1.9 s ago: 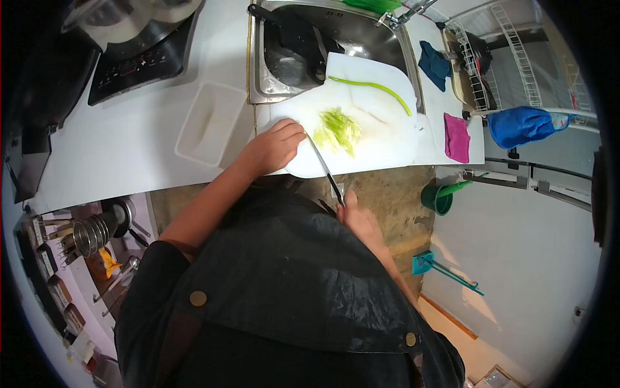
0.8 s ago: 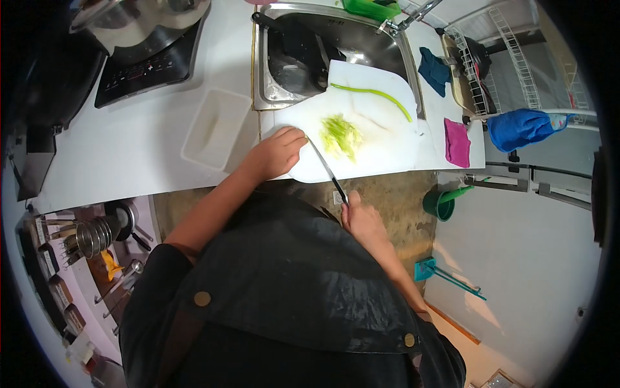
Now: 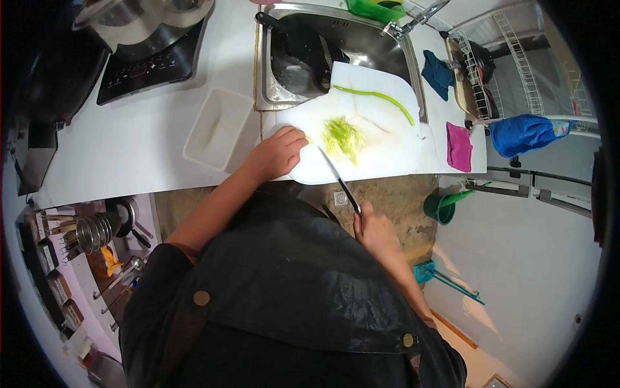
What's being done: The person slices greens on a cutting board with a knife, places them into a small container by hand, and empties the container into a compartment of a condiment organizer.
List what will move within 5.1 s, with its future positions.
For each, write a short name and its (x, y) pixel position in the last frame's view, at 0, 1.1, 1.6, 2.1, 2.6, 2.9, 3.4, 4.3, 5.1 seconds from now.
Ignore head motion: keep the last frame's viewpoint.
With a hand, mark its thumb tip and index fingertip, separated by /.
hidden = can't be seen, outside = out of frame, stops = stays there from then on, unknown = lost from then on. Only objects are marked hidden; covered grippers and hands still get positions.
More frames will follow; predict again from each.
kitchen knife with black handle: (341, 181) (335, 173) (328, 174) (328, 175) (318, 155) (333, 182) (328, 168) (321, 159) (326, 167)
right hand: (356, 216)/(363, 214) (348, 204)/(356, 204) (340, 206)/(349, 205) (339, 206)/(349, 207) (330, 188)/(338, 188) (348, 212)/(355, 210) (341, 200)/(349, 200) (335, 190)/(344, 190) (341, 199)/(350, 198)

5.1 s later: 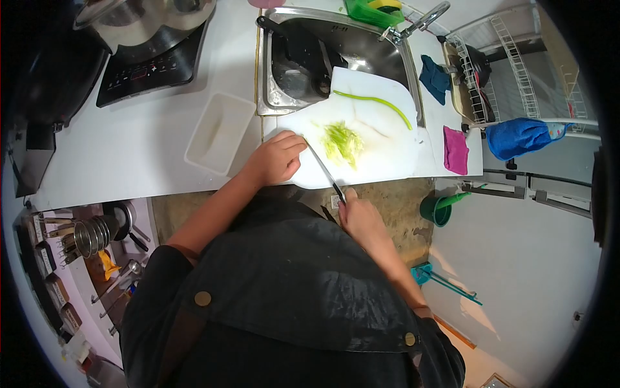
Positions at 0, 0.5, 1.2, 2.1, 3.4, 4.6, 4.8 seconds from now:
kitchen knife with black handle: (326, 172) (339, 190) (326, 176) (313, 175) (405, 216) (385, 129) (386, 141)
long green vegetable stalk: (378, 100) (378, 100) (378, 100) (378, 100) (387, 103) (365, 99) (356, 72)
left hand: (294, 157)/(305, 147) (293, 158)/(304, 147) (298, 139)/(298, 136) (279, 140)/(285, 130) (380, 123)/(388, 116) (362, 101)/(362, 100) (358, 85)/(358, 82)
right hand: (341, 203)/(349, 201) (354, 219)/(361, 218) (336, 205)/(345, 206) (326, 205)/(334, 205) (401, 246)/(409, 243) (386, 152)/(388, 155) (386, 168)/(387, 170)

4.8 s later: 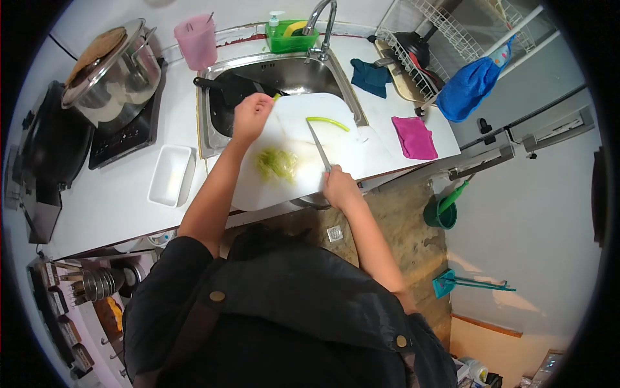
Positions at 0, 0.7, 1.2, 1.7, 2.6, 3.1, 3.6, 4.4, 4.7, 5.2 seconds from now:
kitchen knife with black handle: (321, 149) (289, 199) (281, 199) (285, 206) (289, 215) (288, 215) (293, 221) (288, 216) (282, 211) (289, 217)
long green vegetable stalk: (274, 98) (234, 171) stops
left hand: (272, 107)/(273, 105) (243, 189)/(246, 184) (246, 187)/(250, 180) (247, 196)/(253, 187) (247, 204)/(256, 186) (247, 206)/(255, 185) stops
right hand: (326, 175)/(333, 178) (300, 230)/(309, 228) (293, 231)/(304, 228) (301, 238)/(310, 235) (306, 244)/(312, 243) (304, 244)/(313, 243) (311, 252)/(319, 253) (305, 248)/(314, 246) (297, 241)/(308, 241) (305, 247)/(313, 246)

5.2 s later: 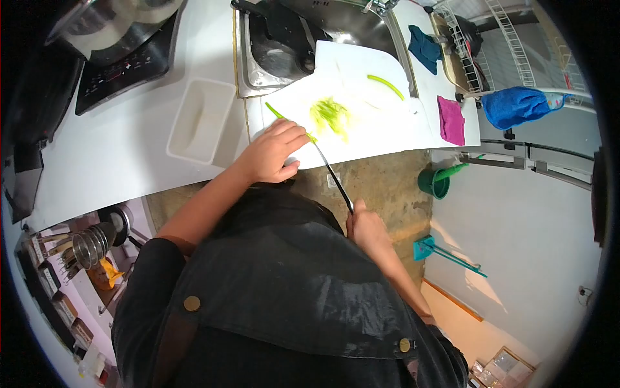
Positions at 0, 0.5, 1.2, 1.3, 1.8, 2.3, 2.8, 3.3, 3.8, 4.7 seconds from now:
kitchen knife with black handle: (336, 178) (332, 172) (333, 171) (331, 170) (337, 174) (321, 156) (327, 168) (330, 175) (324, 166) (324, 167)
right hand: (352, 214)/(358, 213) (348, 204)/(355, 203) (349, 204)/(356, 204) (348, 202)/(354, 202) (354, 213)/(364, 211) (341, 192)/(346, 189) (346, 202)/(353, 202) (348, 211)/(353, 207) (344, 200)/(348, 199) (345, 202)/(350, 200)

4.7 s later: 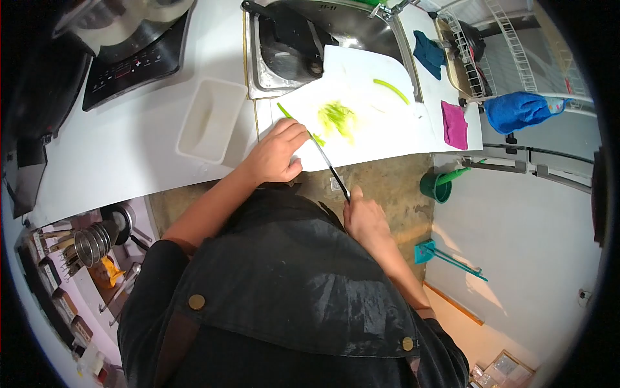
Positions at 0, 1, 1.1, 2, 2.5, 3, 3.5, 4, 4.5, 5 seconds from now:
kitchen knife with black handle: (331, 169) (325, 160) (321, 156) (323, 165) (325, 165) (326, 172) (325, 168) (321, 163) (323, 166) (329, 178)
right hand: (351, 203)/(356, 202) (344, 195)/(348, 194) (340, 191)/(344, 190) (340, 200)/(345, 199) (341, 199)/(350, 198) (344, 206)/(349, 203) (340, 201)/(349, 200) (337, 199)/(342, 197) (338, 200)/(345, 200) (343, 215)/(351, 213)

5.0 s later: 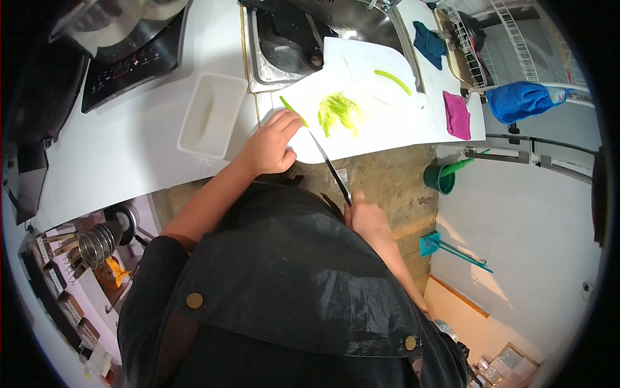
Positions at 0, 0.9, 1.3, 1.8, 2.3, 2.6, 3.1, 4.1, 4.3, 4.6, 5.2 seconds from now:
kitchen knife with black handle: (332, 170) (331, 159) (338, 156) (327, 160) (327, 161) (328, 163) (327, 163) (331, 172) (330, 165) (325, 159) (324, 160)
right hand: (348, 206)/(356, 205) (343, 200)/(353, 198) (347, 192)/(356, 192) (342, 197)/(351, 196) (343, 198)/(352, 197) (345, 199)/(353, 199) (346, 201)/(350, 199) (349, 211)/(355, 208) (344, 204)/(353, 203) (343, 196)/(348, 196) (339, 195)/(347, 195)

